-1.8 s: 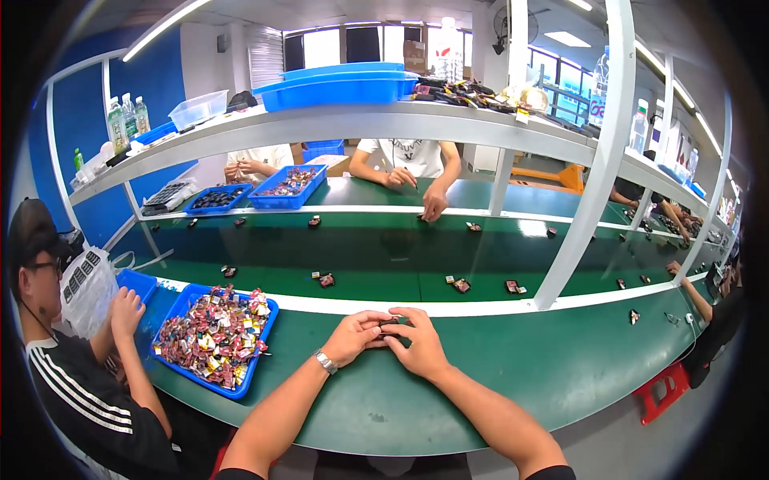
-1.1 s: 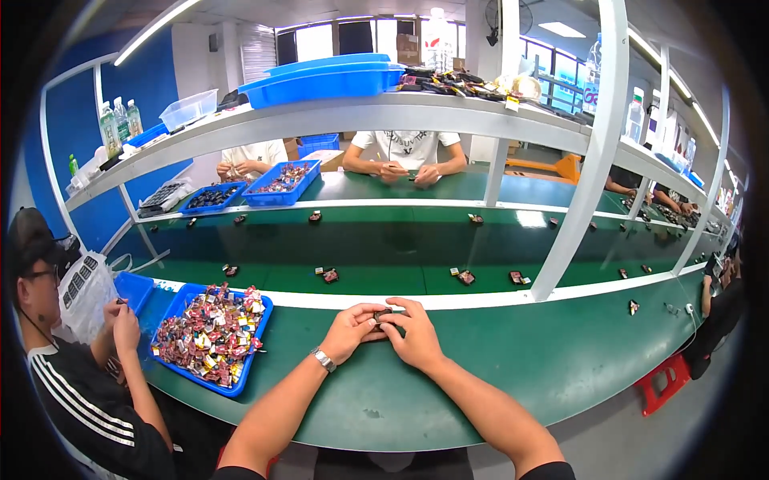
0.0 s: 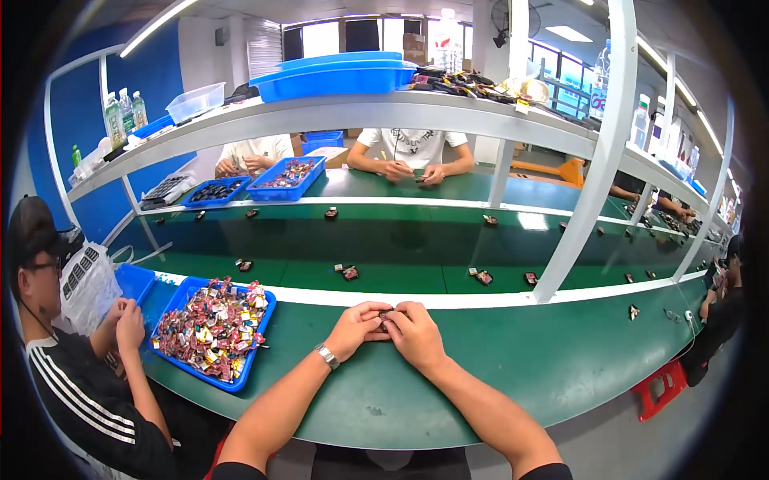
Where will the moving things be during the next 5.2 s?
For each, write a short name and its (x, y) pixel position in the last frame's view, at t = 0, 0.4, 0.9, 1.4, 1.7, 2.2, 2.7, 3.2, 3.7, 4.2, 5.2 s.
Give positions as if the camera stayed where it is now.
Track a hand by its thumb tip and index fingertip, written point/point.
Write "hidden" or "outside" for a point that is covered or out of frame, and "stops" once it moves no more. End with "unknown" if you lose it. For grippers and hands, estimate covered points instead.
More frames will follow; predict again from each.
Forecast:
small black and red circuit module: (384, 320) (391, 323) (392, 323) (431, 284) (468, 283) stops
small black and red circuit module: (484, 277) (484, 277) (484, 277) (484, 277) (519, 270) (583, 288) (502, 323) (381, 334) (377, 322) (396, 324) (410, 321)
left hand: (380, 317)/(388, 308) (382, 316)/(388, 309) (383, 318)/(388, 312) (380, 319)/(385, 307) (379, 317)/(385, 310) (367, 316)/(373, 312) (381, 311)/(390, 313) (388, 322)/(396, 308) (386, 324)/(392, 308) (388, 333)/(395, 312) (382, 325)/(391, 314)
right hand: (389, 322)/(390, 316) (391, 320)/(392, 308) (392, 319)/(393, 310) (439, 276)/(446, 271) (498, 283)/(509, 273) (494, 276)/(501, 273) (424, 320)/(427, 295) (406, 330)/(401, 308) (399, 329)/(396, 319) (397, 331)/(396, 326) (394, 333)/(392, 328)

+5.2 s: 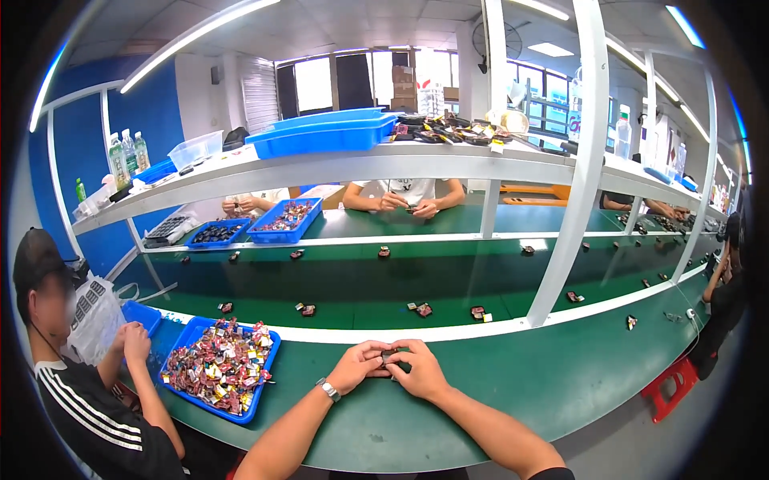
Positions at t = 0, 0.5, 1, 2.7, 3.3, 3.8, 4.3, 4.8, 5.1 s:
small black and red circuit module: (390, 358) (390, 357) (390, 358) (394, 356) (399, 352) (407, 357) (426, 314) stops
small black and red circuit module: (423, 310) (423, 310) (423, 310) (423, 310) (423, 310) (423, 310) (423, 310) (484, 301) (398, 338)
right hand: (392, 366)/(390, 361) (391, 365)/(389, 359) (391, 365)/(387, 357) (392, 360)/(392, 352) (394, 357)/(397, 354) (393, 356)/(392, 347) (441, 306)/(444, 298) (483, 310)/(496, 293) (422, 347)/(424, 315)

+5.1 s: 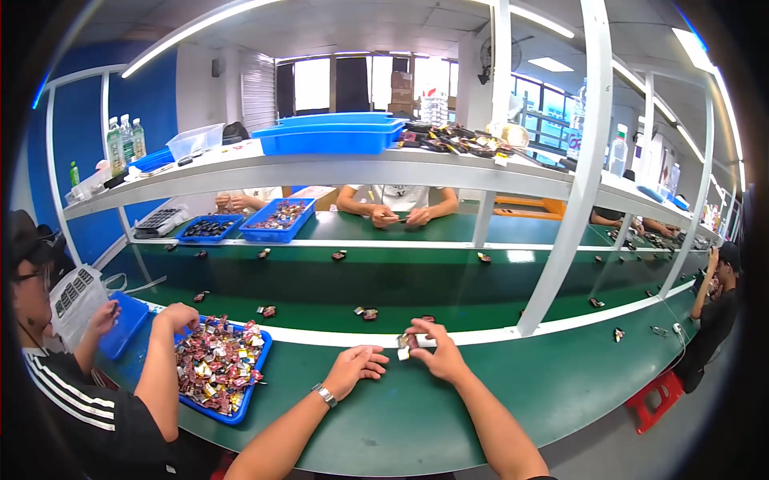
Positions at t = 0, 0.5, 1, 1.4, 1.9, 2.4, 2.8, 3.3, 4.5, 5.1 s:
small black and red circuit module: (408, 342) (370, 358) (382, 360) (381, 359) (386, 360) (387, 356) (387, 354) (392, 353) (390, 354) (391, 361)
left hand: (369, 349)/(379, 350) (372, 357)/(379, 349) (371, 358)/(380, 349) (375, 367)/(383, 351) (374, 363)/(381, 352) (370, 360)/(377, 350) stops
right hand: (413, 353)/(416, 322) (388, 360)/(384, 347) (386, 368)/(387, 362) (386, 367)/(385, 362) (384, 368)/(382, 363) (378, 366)/(375, 361) (379, 366)/(377, 359) stops

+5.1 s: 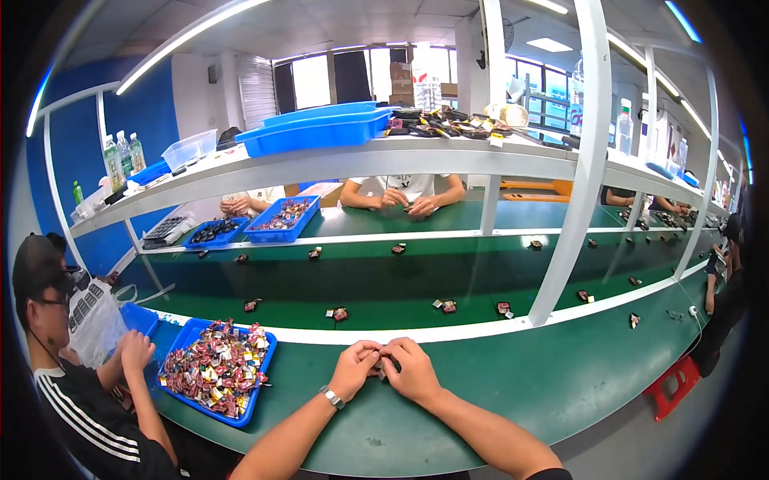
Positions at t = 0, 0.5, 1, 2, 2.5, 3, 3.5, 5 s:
small black and red circuit module: (382, 362) (390, 360) (408, 326) (427, 318) stops
small black and red circuit module: (448, 306) (448, 306) (448, 306) (400, 341) (364, 364) (367, 363) (373, 361) (385, 357)
left hand: (377, 354)/(381, 348) (381, 361)/(386, 347) (369, 341)/(376, 333) (374, 347)/(385, 346) stops
right hand: (386, 359)/(385, 352) (390, 358)/(388, 351) (409, 331)/(412, 318) (417, 346)/(420, 317) (390, 367)/(386, 345) (393, 359)/(388, 350) (395, 363)/(392, 356) (388, 365)/(386, 359)

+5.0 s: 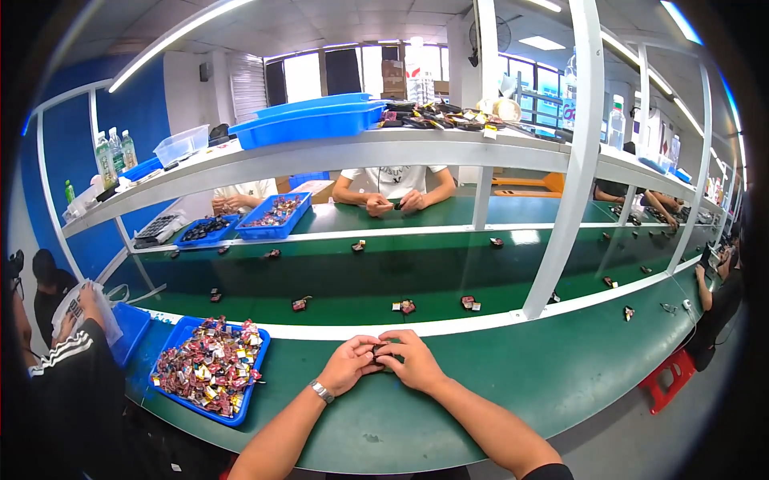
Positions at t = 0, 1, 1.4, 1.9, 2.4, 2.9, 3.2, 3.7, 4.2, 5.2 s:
small black and red circuit module: (381, 350) (378, 351) (378, 351) (378, 350) (377, 353) (374, 346) (399, 324) (440, 307) stops
small black and red circuit module: (406, 307) (406, 307) (406, 307) (406, 307) (406, 307) (406, 307) (406, 307) (447, 301) (388, 344) (354, 348)
left hand: (372, 354)/(377, 342) (372, 352)/(374, 342) (368, 351)/(371, 340) (370, 351)/(374, 339) (373, 352)/(376, 341) (368, 348)/(370, 337) (371, 344)/(370, 327) (375, 350)/(383, 337) (373, 344)/(385, 344) (379, 357)/(385, 344)
right hand: (382, 360)/(380, 354) (381, 359)/(378, 351) (378, 358)/(374, 349) (380, 353)/(379, 346) (381, 352)/(380, 345) (375, 357)/(372, 342) (393, 331)/(396, 314) (459, 310)/(476, 289) (417, 354)/(423, 319) (391, 362)/(388, 356)

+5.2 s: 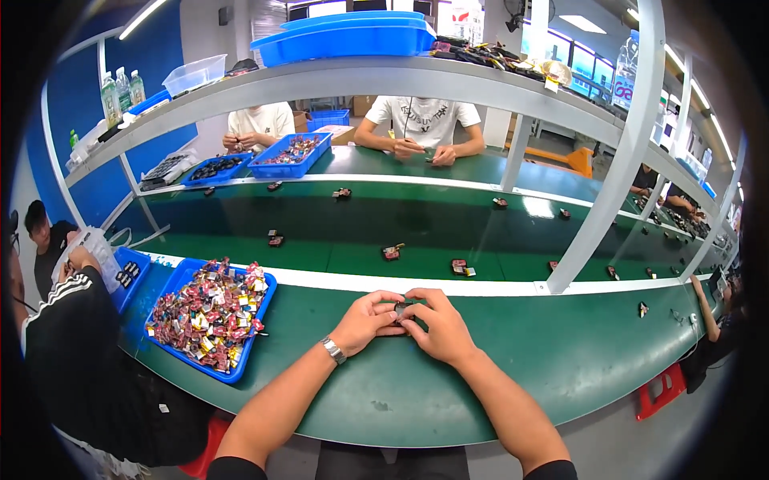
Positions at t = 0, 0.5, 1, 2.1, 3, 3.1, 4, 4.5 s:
small black and red circuit module: (402, 311) (415, 314) (429, 317) (433, 317) (430, 315) (430, 317) (434, 324) (430, 268)
right hand: (409, 321)/(406, 315) (408, 325)/(407, 319) (407, 323)/(405, 318) (402, 325)/(398, 315) (405, 317)/(405, 308) (404, 317)/(405, 308) (408, 313)/(409, 300) (429, 262)/(437, 259)

